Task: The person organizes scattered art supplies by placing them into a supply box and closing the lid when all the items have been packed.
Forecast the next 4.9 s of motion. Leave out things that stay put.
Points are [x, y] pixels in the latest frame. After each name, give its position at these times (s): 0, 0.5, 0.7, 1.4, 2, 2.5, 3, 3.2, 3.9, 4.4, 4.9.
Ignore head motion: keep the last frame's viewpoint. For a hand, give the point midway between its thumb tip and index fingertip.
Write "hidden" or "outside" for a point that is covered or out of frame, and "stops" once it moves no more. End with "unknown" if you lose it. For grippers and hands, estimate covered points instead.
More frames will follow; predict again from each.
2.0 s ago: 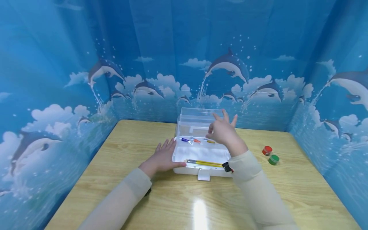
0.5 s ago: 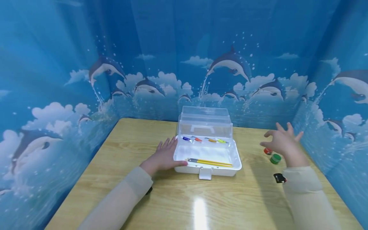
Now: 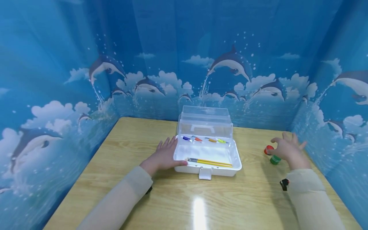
red paint pot: [269, 150] [269, 150] [268, 150] [265, 151] [262, 145] [259, 133] [251, 122] [246, 118] [230, 115] [221, 116] [218, 118]
right hand: [269, 147] [270, 149] [269, 149] [265, 153] [262, 148] [258, 137] [250, 125] [245, 121] [229, 117] [220, 118] [217, 122]

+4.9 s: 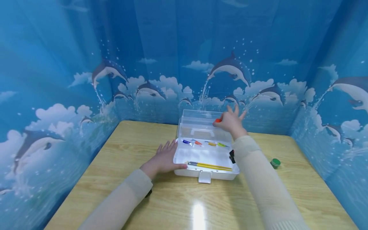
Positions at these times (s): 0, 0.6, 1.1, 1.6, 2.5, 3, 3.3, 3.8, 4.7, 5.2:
right hand: [217, 125] [216, 126] [218, 122] [224, 121] [246, 129] [260, 141] [265, 147] [271, 155] [274, 164] [273, 164]

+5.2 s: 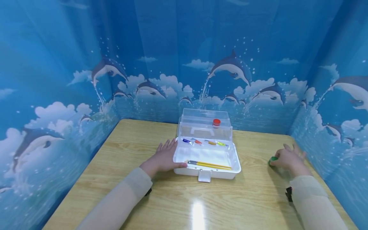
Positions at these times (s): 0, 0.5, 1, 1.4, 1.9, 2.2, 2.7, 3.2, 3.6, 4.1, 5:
green paint pot: [273, 160] [270, 152] [263, 138] [253, 129] [239, 118] [231, 114] [215, 113] [203, 114] [198, 115] [196, 118] [195, 122]
right hand: [273, 163] [270, 155] [262, 141] [252, 130] [239, 120] [230, 116] [215, 114] [202, 116] [196, 117] [195, 122] [197, 123]

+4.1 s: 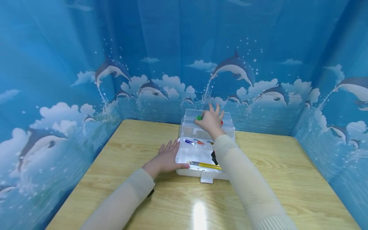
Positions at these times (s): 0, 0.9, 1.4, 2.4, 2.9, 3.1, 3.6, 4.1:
right hand: [198, 122] [199, 123] [209, 122] [227, 125] [235, 129] [237, 131] [240, 132] [237, 135]

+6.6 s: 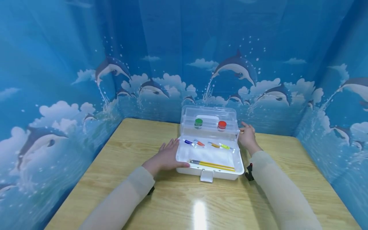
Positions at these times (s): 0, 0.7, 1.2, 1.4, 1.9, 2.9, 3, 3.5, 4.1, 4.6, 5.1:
right hand: [235, 131] [238, 129] [239, 128] [239, 127] [239, 127] [238, 130] [239, 129] [242, 128] [242, 134] [242, 137] [242, 140]

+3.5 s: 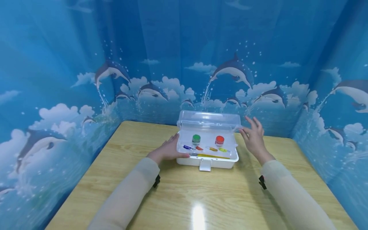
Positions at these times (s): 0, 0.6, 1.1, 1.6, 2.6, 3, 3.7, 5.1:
right hand: [239, 130] [240, 136] [240, 138] [240, 141] [238, 148] [236, 152] stops

